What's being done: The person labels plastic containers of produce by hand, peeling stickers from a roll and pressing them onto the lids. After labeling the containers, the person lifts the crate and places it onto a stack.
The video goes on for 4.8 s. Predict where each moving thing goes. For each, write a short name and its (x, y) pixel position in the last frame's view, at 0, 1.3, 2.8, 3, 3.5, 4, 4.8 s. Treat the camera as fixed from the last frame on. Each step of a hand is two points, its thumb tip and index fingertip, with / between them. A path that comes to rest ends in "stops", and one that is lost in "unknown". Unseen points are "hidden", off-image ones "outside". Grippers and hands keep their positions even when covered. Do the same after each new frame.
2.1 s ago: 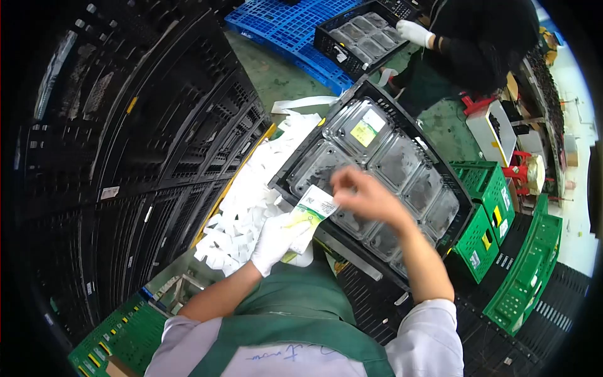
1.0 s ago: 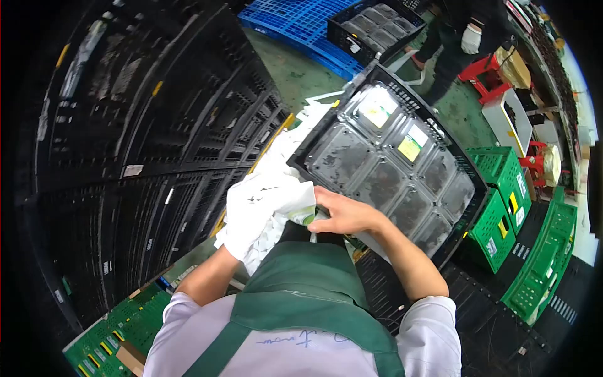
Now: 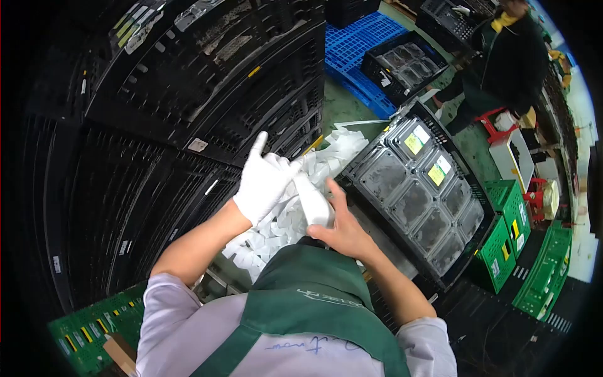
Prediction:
strip of green and yellow labels on white backing: (314, 203) (305, 243) (416, 234) (407, 238) (418, 218) (421, 233) (430, 247)
green and yellow sticker: hidden hidden (423, 223) (463, 198) (458, 197) stops
green and yellow sticker: hidden hidden hidden hidden (421, 212) (421, 233) (482, 208)
left hand: (287, 175)/(299, 162) (290, 245)/(284, 235) (421, 238)/(418, 234) (408, 238)/(407, 236) (415, 217)/(413, 217) (427, 218)/(422, 223) (425, 253)/(422, 249)
right hand: (318, 221)/(325, 184) (313, 255)/(302, 234) (447, 211)/(447, 212) (466, 195)/(474, 193) (444, 199)/(443, 195) (451, 219)/(453, 217) (486, 206)/(489, 208)

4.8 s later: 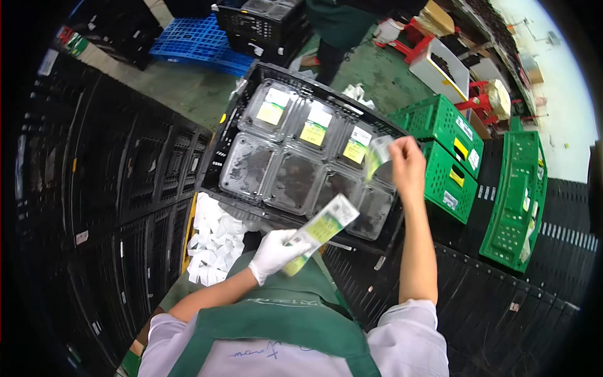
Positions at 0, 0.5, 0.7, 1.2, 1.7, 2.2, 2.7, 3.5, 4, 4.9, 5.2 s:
strip of green and yellow labels on white backing: (316, 234) (297, 216) (288, 217) (239, 241) (210, 240) (238, 250) (246, 235) (277, 244) (279, 258) (223, 258) (182, 279)
green and yellow sticker: (378, 156) (389, 163) stops
green and yellow sticker: (332, 219) (300, 205) (295, 202) (249, 220) (247, 168) stops
green and yellow sticker: hidden hidden hidden hidden (216, 229) (248, 229) (292, 184) stops
green and yellow sticker: hidden hidden hidden hidden hidden hidden (248, 225) (335, 200) stops
green and yellow sticker: hidden hidden hidden hidden hidden hidden hidden (279, 239) (283, 261) (363, 234) (363, 234)
left hand: (309, 245)/(308, 237) (288, 235)/(287, 210) (278, 237)/(275, 206) (241, 243)/(242, 233) (210, 253)/(214, 246) (236, 253)/(236, 250) (241, 250)/(244, 242) (272, 261)/(275, 254) (282, 251)/(282, 243) (217, 273)/(222, 264) (188, 275)/(193, 264)
right hand: (383, 153)/(390, 153) (382, 160)/(393, 139) (320, 181)/(322, 170) (252, 201)/(259, 201) (240, 170)/(248, 154) (253, 215)/(258, 213) (270, 204)/(277, 188) (328, 199)/(340, 179) (301, 242)/(307, 240) (300, 237)/(302, 229) (189, 292)/(190, 290)

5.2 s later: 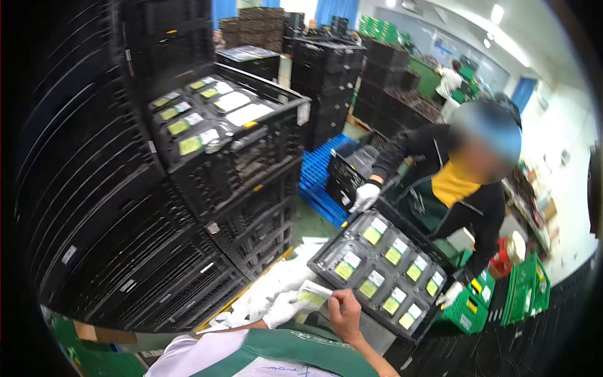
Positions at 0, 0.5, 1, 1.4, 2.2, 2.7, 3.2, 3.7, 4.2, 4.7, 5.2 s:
strip of green and yellow labels on white backing: (312, 298) (272, 302) (281, 301) (292, 309) (289, 315) (291, 311) (289, 306) (294, 303) (281, 282) (264, 263) (267, 260)
left hand: (308, 302)/(312, 298) (269, 301)/(272, 293) (278, 302)/(281, 292) (290, 312)/(291, 303) (290, 319)/(289, 309) (287, 315)/(286, 307) (285, 309)/(284, 302) (293, 307)/(293, 300) (277, 268)/(280, 265) (250, 243)/(253, 237) (251, 243)/(253, 238)
right hand: (331, 298)/(333, 297) (270, 321)/(271, 319) (274, 323)/(275, 321) (290, 332)/(290, 329) (297, 337)/(297, 335) (297, 334)/(298, 331) (299, 319)/(297, 318) (303, 292)/(305, 285) (302, 272)/(302, 272) (289, 305)/(289, 288) (290, 299)/(289, 298)

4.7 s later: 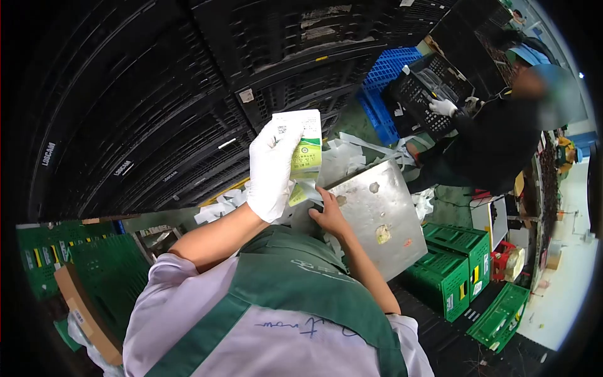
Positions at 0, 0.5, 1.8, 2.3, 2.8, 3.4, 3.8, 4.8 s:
strip of green and yellow labels on white backing: (301, 156) (308, 153) (307, 186) (309, 182) (299, 177) (294, 185) (316, 191) (367, 224)
left hand: (297, 128)/(303, 121) (299, 130)/(303, 122) (314, 173)/(314, 175) (323, 160)/(326, 163) (304, 157)/(310, 164) (291, 153)/(292, 157) (330, 189)/(341, 175) (382, 213)/(379, 215)
right hand: (311, 210)/(317, 190) (314, 204)/(312, 202) (316, 242)/(325, 241) (329, 200)/(331, 193) (350, 222)/(355, 218) (373, 186)/(373, 189) (380, 186)/(375, 184) (405, 203)/(411, 194)

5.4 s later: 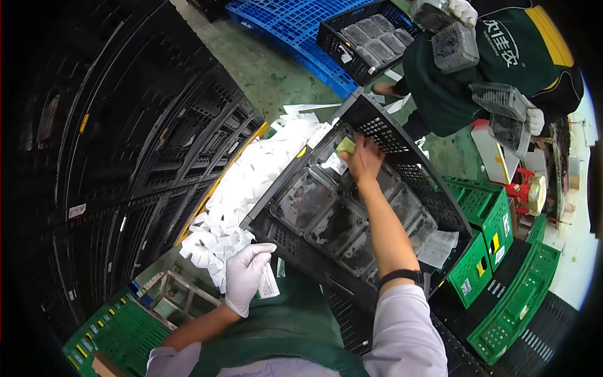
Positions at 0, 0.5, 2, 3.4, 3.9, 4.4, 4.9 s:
strip of green and yellow labels on white backing: (267, 280) (284, 246) (342, 284) (335, 305) (336, 271) (288, 286) (251, 270)
green and yellow sticker: hidden hidden hidden (412, 258) (420, 231) stops
green and yellow sticker: hidden hidden hidden (343, 289) (332, 259) (296, 269) (301, 203)
left hand: (268, 255)/(272, 248) (278, 222)/(282, 229) (339, 293)/(340, 288) (322, 311)/(319, 308) (319, 288)/(319, 283) (280, 285)/(281, 280) (241, 280)/(240, 282)
right hand: (345, 152)/(357, 142) (295, 240)/(302, 229) (401, 216)/(410, 206) (415, 256)/(426, 251) (401, 238)/(409, 230) (314, 258)/(321, 258) (292, 215)/(303, 194)

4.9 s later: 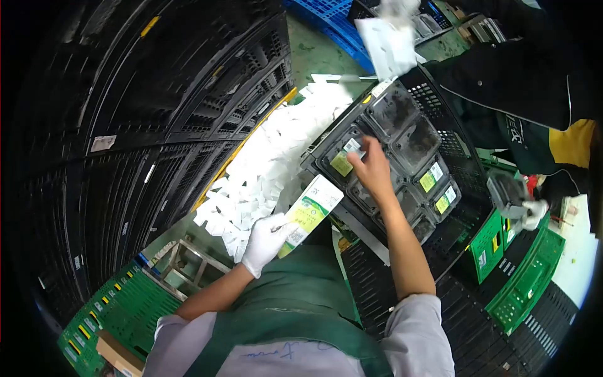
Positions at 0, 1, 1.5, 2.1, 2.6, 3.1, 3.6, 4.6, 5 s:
strip of green and yellow labels on white backing: (306, 217) (336, 223) (357, 256) (379, 241) (398, 252) (381, 259) (371, 249) (349, 190) (394, 207)
green and yellow sticker: (315, 203) (376, 187) (376, 187) (376, 187) (376, 187) (376, 187) hidden hidden hidden
green and yellow sticker: hidden (340, 216) (410, 217) (417, 219) (417, 219) hidden hidden hidden hidden
green and yellow sticker: hidden hidden (367, 246) (386, 233) (401, 252) (420, 236) hidden hidden hidden
green and yellow sticker: hidden hidden hidden hidden hidden (380, 249) (365, 237) (395, 110) (395, 110)
green and yellow sticker: hidden hidden hidden hidden hidden hidden hidden (359, 169) (422, 159)
left hand: (295, 228)/(293, 231) (326, 238)/(328, 231) (353, 262)/(353, 254) (380, 247)/(382, 231) (395, 243)/(391, 241) (375, 269)/(372, 261) (363, 264)/(366, 250) (342, 200)/(343, 201) (385, 215)/(383, 209)
right hand: (347, 163)/(358, 144) (369, 193)/(379, 176) (418, 216)/(426, 211) (401, 240)/(398, 240) (406, 251)/(406, 249) (419, 235)/(430, 228) (415, 270)/(422, 258) (382, 150)/(385, 143) (429, 150)/(436, 151)

